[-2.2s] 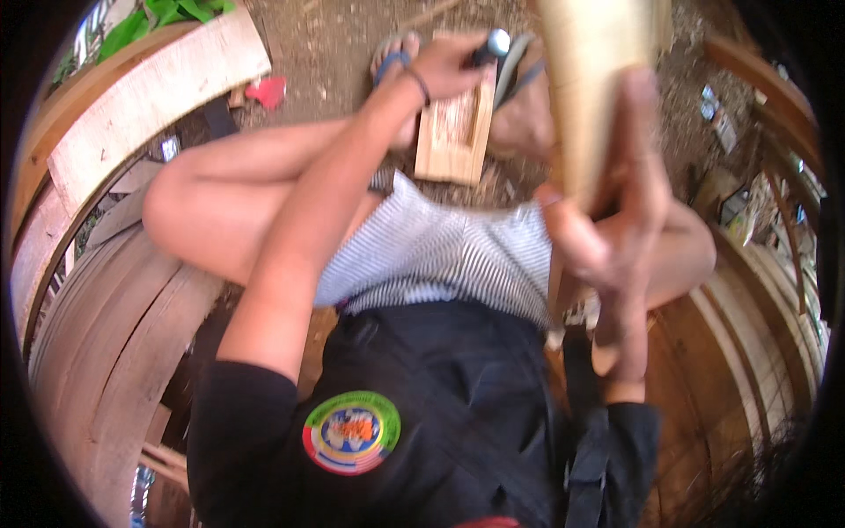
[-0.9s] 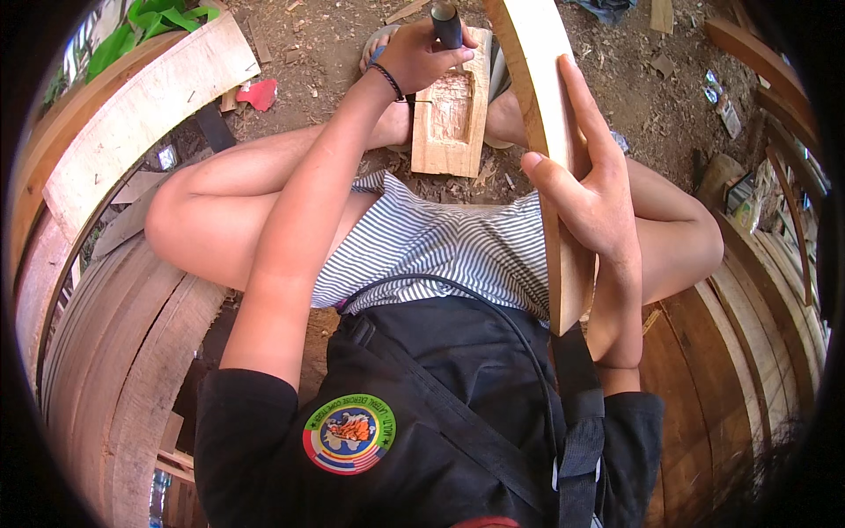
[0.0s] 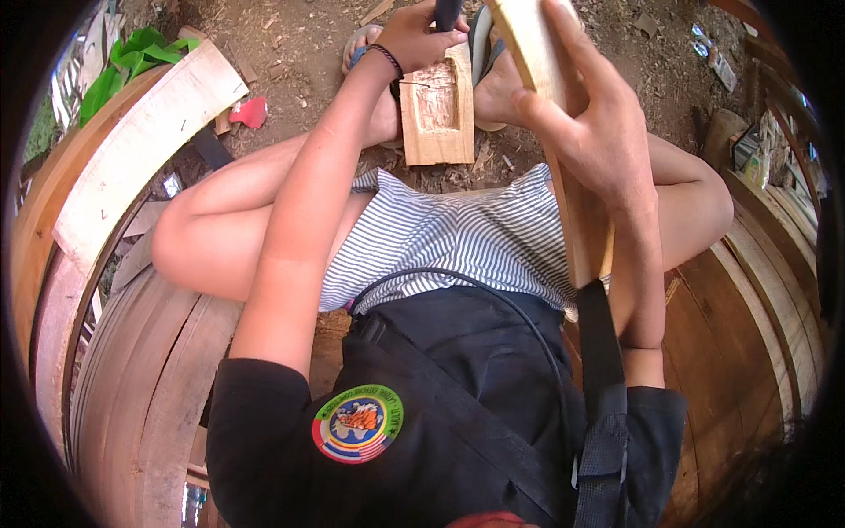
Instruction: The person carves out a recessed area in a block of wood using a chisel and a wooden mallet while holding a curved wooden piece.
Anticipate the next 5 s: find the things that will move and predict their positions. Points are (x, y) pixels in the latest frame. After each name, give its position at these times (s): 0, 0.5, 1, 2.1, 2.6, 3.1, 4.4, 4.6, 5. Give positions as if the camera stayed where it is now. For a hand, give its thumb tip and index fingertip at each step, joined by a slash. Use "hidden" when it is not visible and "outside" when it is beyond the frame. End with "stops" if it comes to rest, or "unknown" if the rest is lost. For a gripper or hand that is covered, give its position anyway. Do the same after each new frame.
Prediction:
blue-handled chisel: (446, 21) (395, 17) (413, 38) (256, 16) hidden hidden hidden hidden hidden
curved wooden plank mallet: (560, 106) (571, 113) (575, 122) (603, 145) (790, 187) hidden hidden hidden hidden
left hand: (454, 24)/(450, 12) (409, 24)/(405, 19) (436, 50)/(434, 36) (245, 4)/(250, 7) unknown
right hand: (535, 96)/(553, 6) (547, 111)/(577, 34) (550, 182)/(605, 20) (591, 140)/(609, 95) unknown

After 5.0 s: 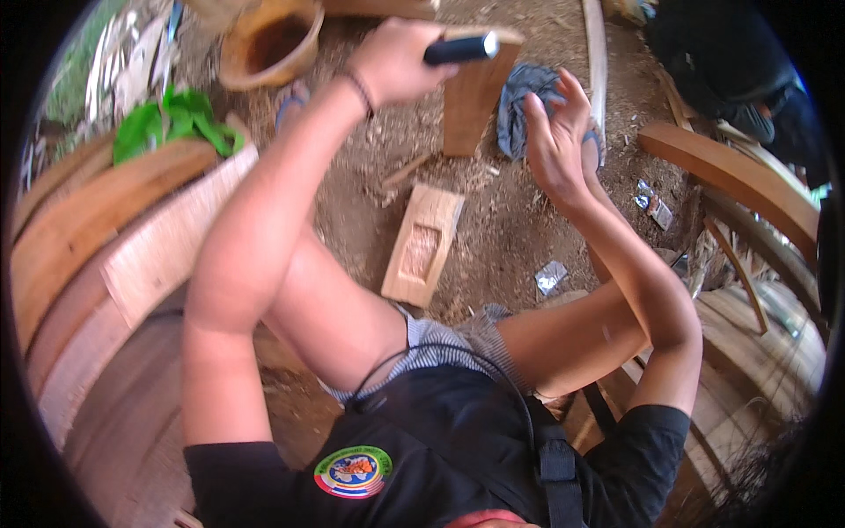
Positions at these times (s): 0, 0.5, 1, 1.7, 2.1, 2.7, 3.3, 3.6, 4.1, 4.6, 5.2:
blue-handled chisel: (445, 53) (476, 52) (436, 68) (402, 68) (468, 112) (302, 138) (413, 193) (393, 195) (405, 197) (414, 189) (427, 177)
curved wooden plank mallet: (471, 90) (450, 116) (437, 121) (453, 96) (497, 146) (495, 180) (571, 238) (562, 276) (497, 310) (498, 301) (482, 279)
wood block with carved recess: (421, 248) (424, 242) (432, 232) stops
left hand: (453, 68)/(459, 41) (440, 70)/(448, 59) (412, 86)/(414, 73) (420, 82)/(411, 49) (490, 126)/(491, 94) (361, 112)/(347, 106) (436, 191)/(425, 182) (408, 199)/(398, 184) (417, 202)/(405, 186) (431, 199)/(415, 182) (440, 188)/(424, 169)
right hand: (523, 109)/(555, 80) (399, 234)/(443, 198) (452, 203)/(463, 174) (514, 430)/(454, 422) (536, 133)/(532, 85) (535, 187)/(523, 160) (631, 243)/(637, 222) (609, 322)/(614, 298) (481, 392)/(494, 356) (485, 296)/(515, 271) (477, 281)/(484, 213)

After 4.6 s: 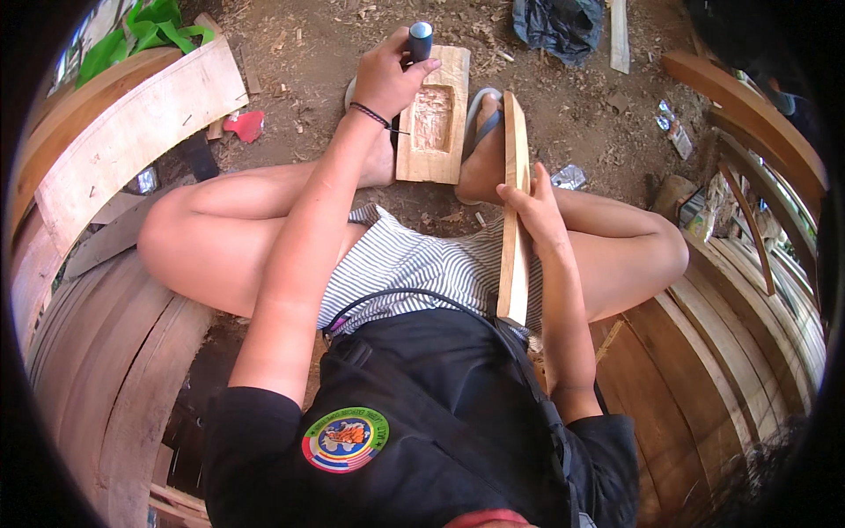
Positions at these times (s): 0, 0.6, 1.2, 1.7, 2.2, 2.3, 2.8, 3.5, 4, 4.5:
blue-handled chisel: (420, 53) (437, 40) (445, 33) (397, 42) (412, 93) (407, 93) (431, 112) (439, 123) (441, 139) (422, 60)
curved wooden plank mallet: (516, 198) (523, 136) (518, 88) (547, 138) (539, 158) (543, 160) (542, 166) (549, 173) (542, 162) (555, 155)
left hand: (440, 64)/(421, 45) (452, 52)/(433, 32) (456, 52)/(441, 27) (414, 43)/(397, 44) (429, 97)/(411, 85) (427, 100)/(411, 86) (456, 112)/(452, 102) (458, 117)/(455, 117) (457, 137)/(458, 136) (440, 68)/(426, 54)
right hand: (503, 188)/(535, 166) (516, 138)/(528, 48) (500, 108)/(515, 31) (536, 163)/(563, 96) (540, 148)/(530, 114) (544, 148)/(538, 108) (542, 149)/(553, 101) (546, 155)/(566, 103) (538, 153)/(563, 97) (547, 158)/(567, 105)

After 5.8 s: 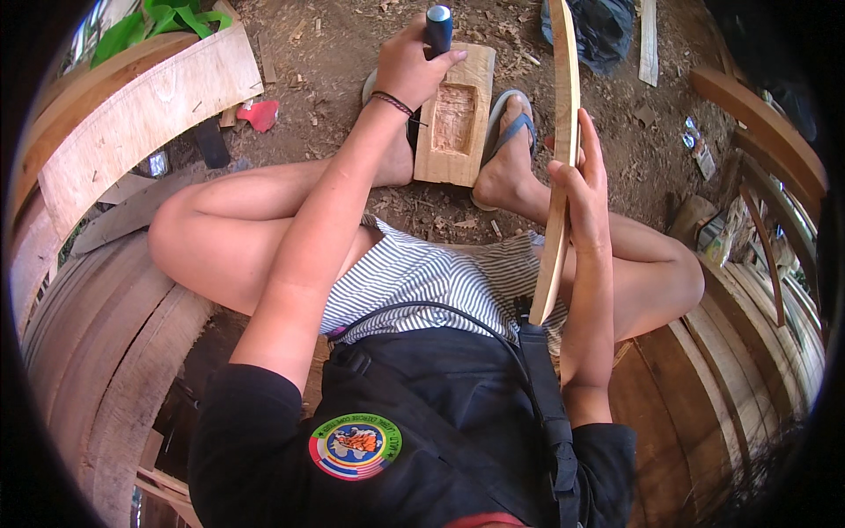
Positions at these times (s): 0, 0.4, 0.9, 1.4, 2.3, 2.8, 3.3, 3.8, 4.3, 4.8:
blue-handled chisel: (438, 45) (441, 47) (444, 46) (441, 46) (465, 46) (470, 39) (459, 41) (463, 42) (467, 51) (472, 51)
curved wooden plank mallet: (565, 152) (566, 153) (566, 151) (565, 152) (646, 127) (628, 120) (567, 103) (716, 164) (521, 137) (777, 236)
left hand: (471, 55)/(439, 42) (471, 59)/(442, 44) (473, 58)/(441, 45) (466, 58)/(437, 49) (478, 56)/(467, 34) (478, 57)/(468, 35) (475, 57)/(464, 28) (478, 63)/(462, 37) (480, 69)/(467, 36) (477, 69)/(471, 50)
right hand: (553, 168)/(577, 117) (553, 169)/(578, 118) (552, 169)/(579, 119) (551, 168)/(579, 118) (603, 176)/(686, 79) (557, 155)/(597, 47) (532, 131)/(554, 36) (658, 119)/(729, 25) (471, 250)/(552, 171) (639, 242)/(784, 168)

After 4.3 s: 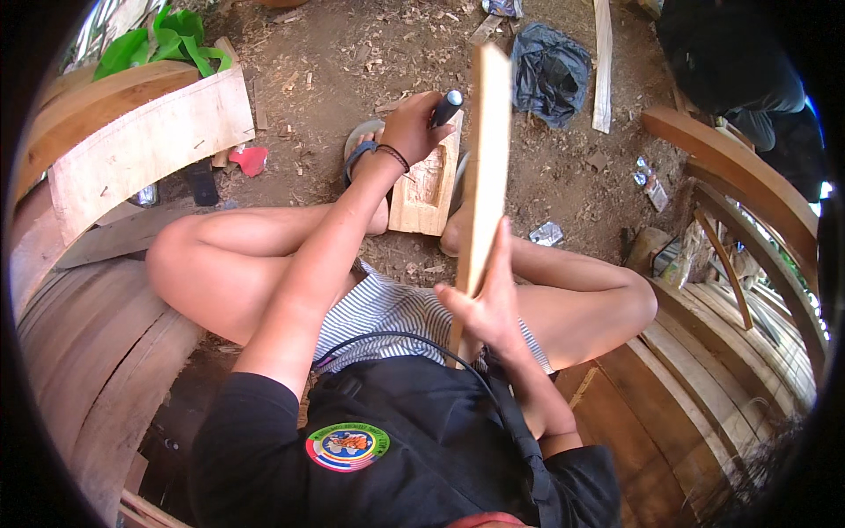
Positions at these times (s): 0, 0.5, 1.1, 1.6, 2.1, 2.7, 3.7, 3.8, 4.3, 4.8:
blue-handled chisel: (442, 114) (447, 113) (452, 111) (452, 110) (448, 109) (434, 88) (424, 101) stops
curved wooden plank mallet: (486, 191) (688, 243) (697, 330) (688, 318) (645, 272) (544, 192) (539, 197) (541, 197) (534, 194) (532, 197)
left hand: (452, 130)/(443, 100) (450, 130)/(445, 113) (456, 131)/(451, 113) (462, 134)/(458, 112) (457, 133)/(453, 113) (450, 98)/(439, 91) (441, 106)/(432, 103) stops
right hand: (444, 287)/(512, 219) (575, 265)/(697, 192) (670, 332)/(707, 250) (631, 317)/(686, 251) (549, 275)/(596, 216) (528, 232)/(558, 195) (521, 232)/(550, 193) (522, 232)/(551, 194) (517, 232)/(545, 192) (515, 231)/(545, 192)

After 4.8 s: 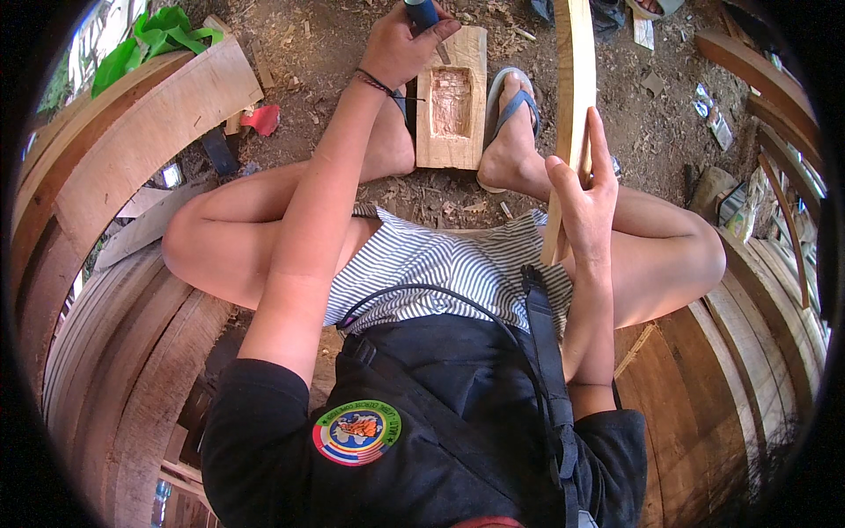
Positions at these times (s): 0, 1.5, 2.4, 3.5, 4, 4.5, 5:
blue-handled chisel: (428, 24) (459, 20) (460, 26) (442, 21) (450, 24) (466, 17) (468, 13)
curved wooden plank mallet: (573, 119) (758, 225) (766, 237) (591, 118) (589, 121) (701, 123) (773, 220)
left hand: (453, 25)/(442, 21) (474, 39)/(463, 18) (474, 42)/(464, 22) (457, 34)/(443, 24) (466, 36)/(450, 26) (483, 29)/(468, 10) (483, 27)/(468, 12)
right hand: (554, 162)/(589, 113) (689, 200)/(769, 116) (668, 218)/(743, 143) (570, 178)/(608, 120) (570, 179)/(608, 120) (646, 173)/(715, 93) (683, 162)/(719, 85)

